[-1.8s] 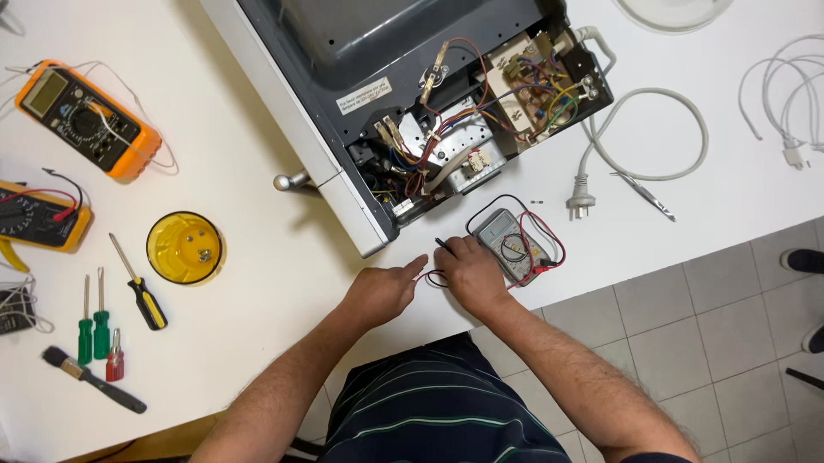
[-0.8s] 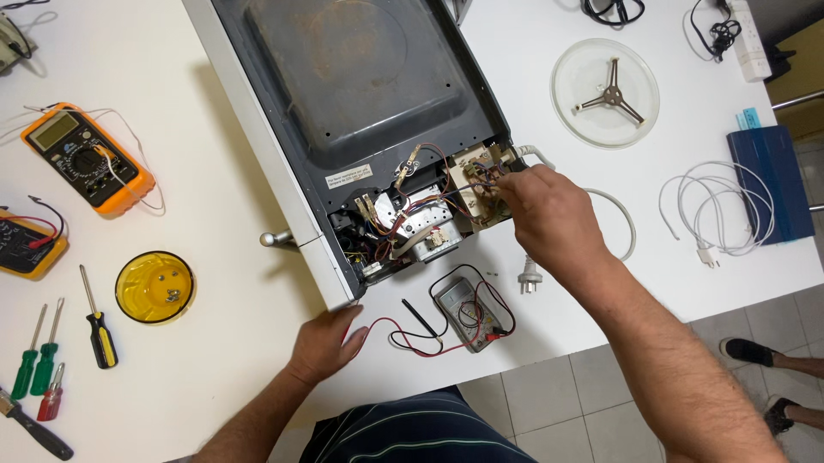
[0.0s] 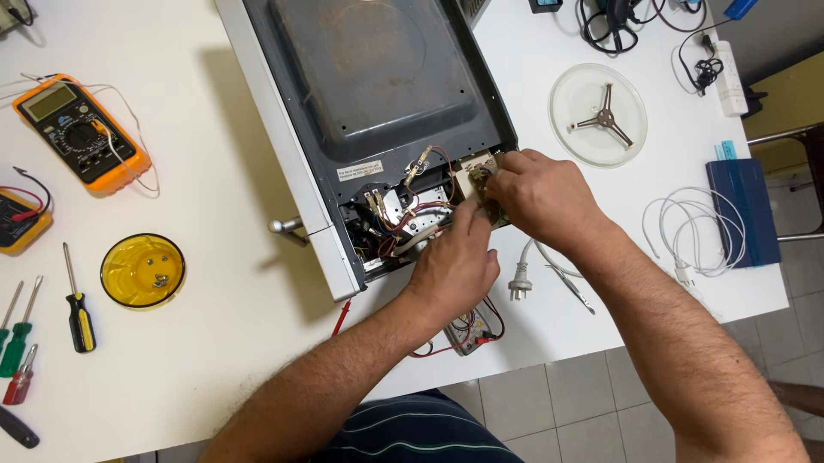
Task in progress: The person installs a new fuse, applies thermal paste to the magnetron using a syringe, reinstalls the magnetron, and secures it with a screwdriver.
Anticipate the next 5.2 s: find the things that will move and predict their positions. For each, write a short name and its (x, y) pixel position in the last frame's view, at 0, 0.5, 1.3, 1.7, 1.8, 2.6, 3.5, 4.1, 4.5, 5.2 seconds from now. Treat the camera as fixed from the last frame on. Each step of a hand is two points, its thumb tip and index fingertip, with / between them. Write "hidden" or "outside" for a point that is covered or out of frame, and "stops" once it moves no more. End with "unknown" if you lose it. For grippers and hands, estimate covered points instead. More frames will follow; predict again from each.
left hand: (493, 255)/(483, 232) (492, 263)/(475, 250) (485, 268)/(474, 256) (475, 264)/(472, 254) (474, 265)/(472, 254) (475, 262)/(473, 254) (478, 262)/(473, 254) (487, 266)/(474, 252) (491, 266)/(475, 248) (448, 337)/(443, 312)
right hand: (492, 188)/(501, 190) (498, 188)/(505, 190) (498, 183)/(506, 187) (486, 183)/(495, 184) (488, 184)/(498, 185) (486, 186)/(505, 179) (489, 187)/(508, 173) (488, 188)/(507, 174) stops

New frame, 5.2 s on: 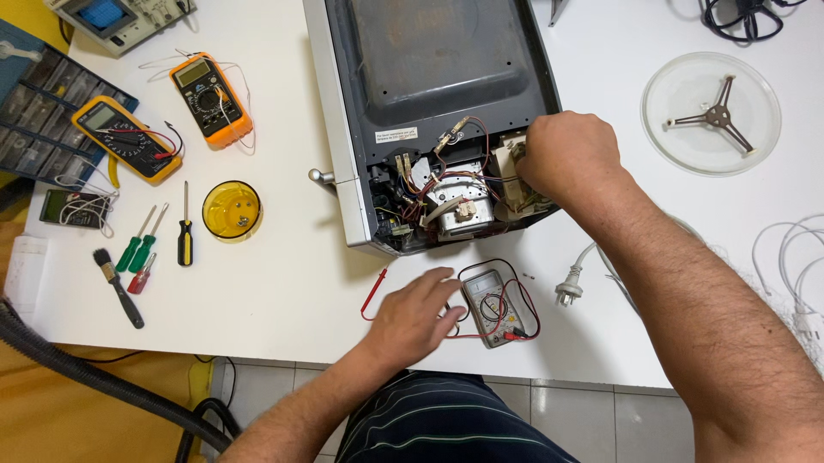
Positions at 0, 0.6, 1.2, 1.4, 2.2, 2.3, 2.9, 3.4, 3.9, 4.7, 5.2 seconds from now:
yellow and black screwdriver: (185, 235) (185, 235) (185, 235) (185, 235) (185, 235) (185, 235) (185, 235) (185, 235) (185, 235) (187, 229) (239, 265)
red multimeter probe: (375, 288) (375, 288) (375, 288) (375, 288) (380, 283) (382, 285) (416, 292) (437, 329) (413, 296) (395, 273) (395, 273)
black multimeter probe: hidden (441, 295) (441, 295) (441, 295) (422, 309) (422, 307) (455, 303) (427, 289) (395, 273) stops
left hand: (460, 311)/(460, 285) (372, 250)/(341, 253) (366, 248)/(337, 258) (360, 240)/(331, 251) (375, 299)/(363, 300) (373, 298)/(363, 298) (403, 317)/(425, 292) (438, 326)/(454, 305) (397, 300)/(410, 282) (196, 244)/(177, 244) (248, 278)/(238, 268)
right hand: (531, 158)/(546, 155) (524, 155)/(545, 164) (458, 330)/(463, 332) (447, 323)/(448, 315) (432, 324)/(438, 327) (432, 328)/(429, 312) (470, 339)/(450, 322) (452, 329)/(448, 315) (454, 318)/(446, 306) (440, 317)/(434, 309) (414, 317)/(404, 298)

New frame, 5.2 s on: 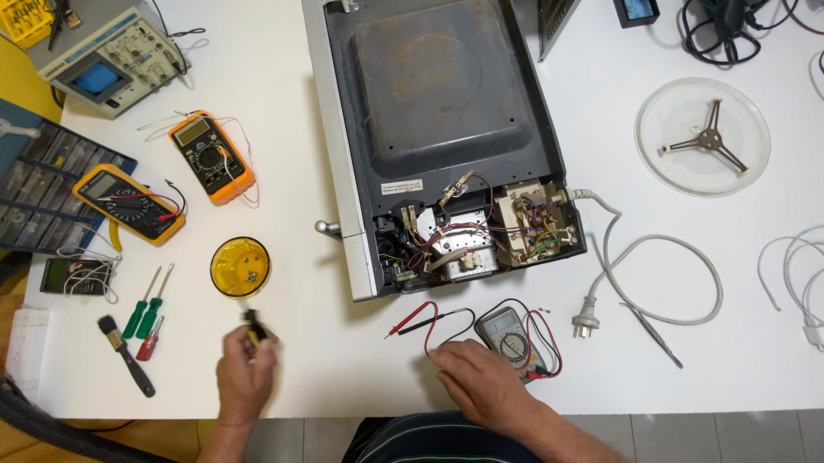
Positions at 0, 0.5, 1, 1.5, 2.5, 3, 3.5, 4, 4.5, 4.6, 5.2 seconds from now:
yellow and black screwdriver: (255, 327) (445, 349) (545, 206) (516, 152) (485, 136) (472, 140) (478, 136) (475, 135) (473, 140) (469, 143) (475, 138)
left hand: (266, 341)/(254, 330) (445, 359)/(443, 334) (460, 208)/(465, 188) (442, 205)/(437, 201) (439, 200)/(435, 208) (431, 205)/(436, 209) (460, 176)/(473, 144) (475, 171)/(475, 170) (485, 173)/(462, 173) (482, 173)/(459, 174) (476, 168)/(479, 164)
right hand: (442, 374)/(431, 356) (451, 339)/(448, 311) (519, 232)/(599, 164) (499, 162)/(557, 117) (473, 120)/(503, 97) (471, 123)/(475, 94) (500, 114)/(469, 94) (499, 124)/(465, 89) (486, 123)/(466, 94) (485, 130)/(461, 101) (490, 113)/(461, 88)

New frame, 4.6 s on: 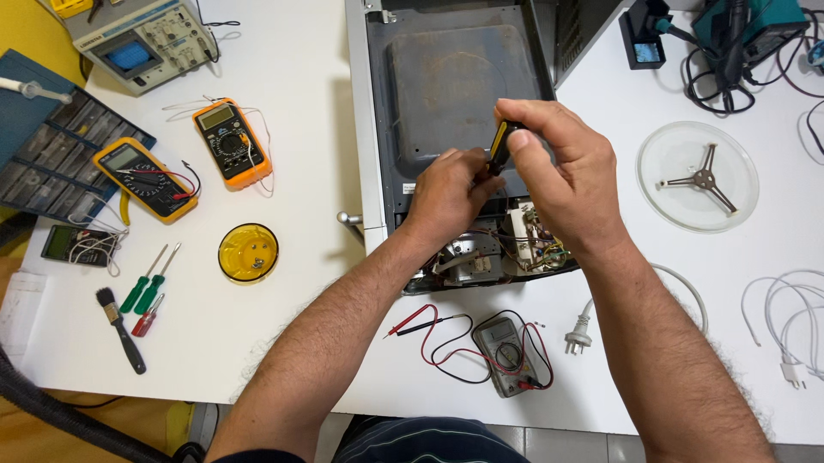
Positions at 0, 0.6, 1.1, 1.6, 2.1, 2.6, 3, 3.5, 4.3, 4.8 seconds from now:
yellow and black screwdriver: (500, 149) (508, 144) (512, 154) (511, 144) (511, 144) (508, 153) (502, 138) (500, 141) (467, 124) (456, 96)
left hand: (501, 182)/(479, 180) (497, 177)/(498, 173) (506, 183)/(489, 187) (496, 180)/(493, 178) (505, 179)/(505, 177) (500, 180)/(491, 182) (497, 178)/(489, 174) (501, 180)/(486, 176) (494, 166)/(474, 175) (479, 148)/(480, 159)
right hand: (519, 136)/(500, 109) (523, 123)/(499, 98) (517, 124)/(520, 104) (525, 130)/(511, 98) (533, 131)/(509, 103) (511, 130)/(511, 103) (527, 137)/(528, 85) (575, 117)/(549, 105) (487, 195)/(489, 193) (508, 191)/(508, 192)

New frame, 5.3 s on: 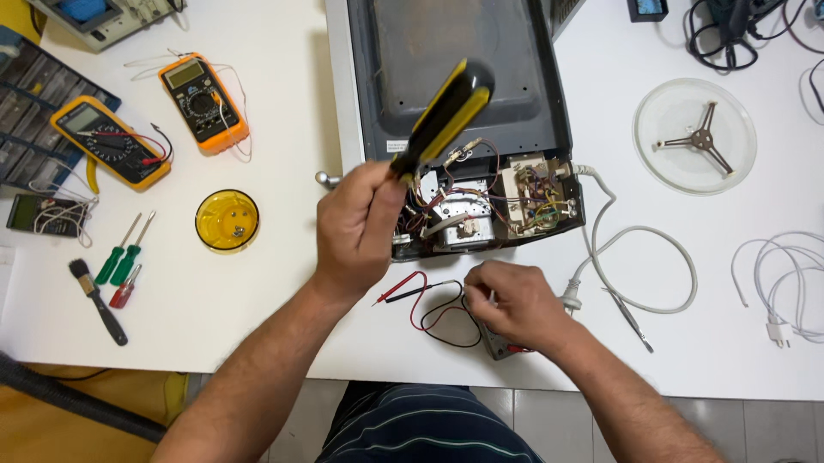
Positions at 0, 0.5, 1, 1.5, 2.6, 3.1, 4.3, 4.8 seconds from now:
yellow and black screwdriver: (435, 126) (395, 324) (355, 302) (357, 302) (363, 298) stops
gray multimeter: (496, 337) (496, 337) (496, 337) (496, 337) (496, 337) (496, 337) (496, 337) (513, 312)
left hand: (391, 179)/(410, 180) (366, 346)/(371, 341) (326, 318)/(330, 315) (331, 312)/(334, 306) (305, 284)/(308, 264) (414, 208)/(419, 184) (447, 163)/(439, 168) (482, 265)/(484, 254)
right hand: (467, 289)/(466, 288) (429, 293)/(436, 294) (436, 309)/(439, 305) (452, 292)/(451, 290) (463, 153)/(461, 143) (462, 151)/(461, 147) (614, 212)/(608, 207) (506, 314)/(503, 312)

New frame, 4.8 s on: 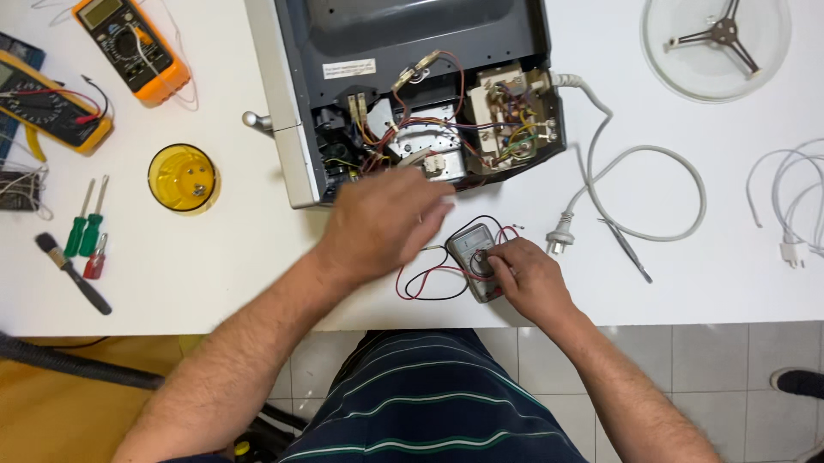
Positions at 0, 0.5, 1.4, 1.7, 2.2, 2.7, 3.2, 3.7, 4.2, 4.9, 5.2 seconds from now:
red multimeter probe: (385, 253) (395, 250) (443, 238) (396, 158) (385, 59) (382, 61) (378, 62) (378, 62) (381, 66) stops
black multimeter probe: (396, 258) (403, 255) (466, 219) (518, 130) (468, 37) (458, 46) (454, 44) (452, 47) stops
left hand: (446, 208)/(448, 195) (378, 264)/(383, 256) (433, 235)/(437, 226) (401, 180)/(414, 163) (378, 64)/(386, 49) (370, 64)/(381, 52) (370, 64)/(379, 52) (369, 65)/(378, 54) (372, 69)/(381, 57) (378, 63)/(383, 58) (384, 62)/(385, 54)
right hand: (490, 256)/(489, 254) (419, 252)/(417, 248) (467, 228)/(449, 214) (536, 139)/(526, 120) (480, 30)/(470, 28) (462, 46)/(452, 43) (459, 43)/(448, 42) (461, 47)/(447, 42) (458, 46)/(446, 42) (455, 54)/(451, 53) (449, 52)/(446, 55)

